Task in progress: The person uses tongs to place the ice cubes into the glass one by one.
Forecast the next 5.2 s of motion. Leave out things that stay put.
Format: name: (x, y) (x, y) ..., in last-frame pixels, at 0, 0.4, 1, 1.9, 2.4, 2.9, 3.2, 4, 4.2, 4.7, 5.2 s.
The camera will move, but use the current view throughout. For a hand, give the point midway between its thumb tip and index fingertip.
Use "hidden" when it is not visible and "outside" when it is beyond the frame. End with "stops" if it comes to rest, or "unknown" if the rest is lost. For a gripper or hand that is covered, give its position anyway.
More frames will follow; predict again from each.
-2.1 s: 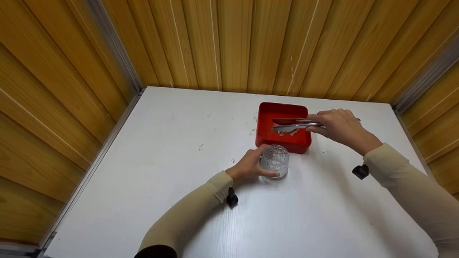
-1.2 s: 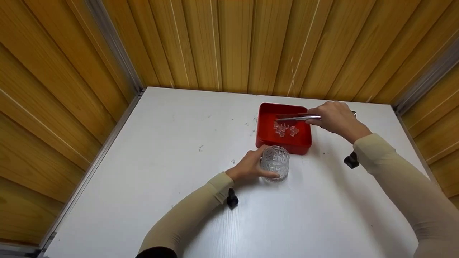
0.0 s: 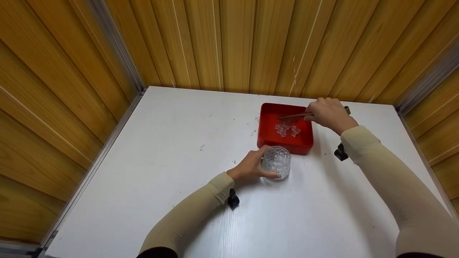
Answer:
metal tongs: (313, 114) (312, 113) (310, 112) (311, 113) (311, 113) (311, 114) (312, 114) (319, 115) (321, 116) (322, 119) (324, 122)
right hand: (310, 121) (309, 120) (307, 117) (308, 118) (308, 118) (308, 118) (309, 119) (316, 122) (317, 123) (318, 127) (320, 129)

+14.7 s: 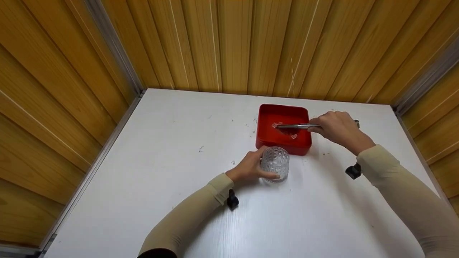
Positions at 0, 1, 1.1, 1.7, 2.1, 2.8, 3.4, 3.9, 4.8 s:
metal tongs: (317, 125) (320, 133) (320, 134) (318, 142) (315, 145) (314, 146) (314, 146) (316, 144) (321, 136)
right hand: (314, 133) (316, 139) (316, 141) (313, 148) (312, 153) (310, 154) (310, 152) (312, 150) (318, 143)

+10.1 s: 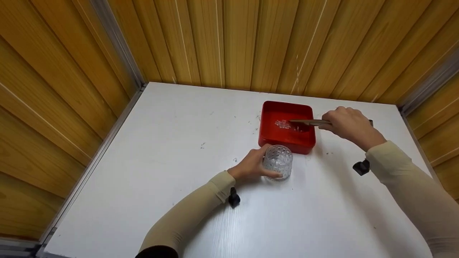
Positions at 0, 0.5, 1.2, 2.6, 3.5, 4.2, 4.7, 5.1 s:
metal tongs: (329, 123) (330, 124) (329, 129) (323, 145) (320, 145) (320, 139) (319, 130) (320, 126)
right hand: (327, 133) (327, 134) (326, 139) (316, 153) (315, 154) (315, 147) (316, 137) (316, 133)

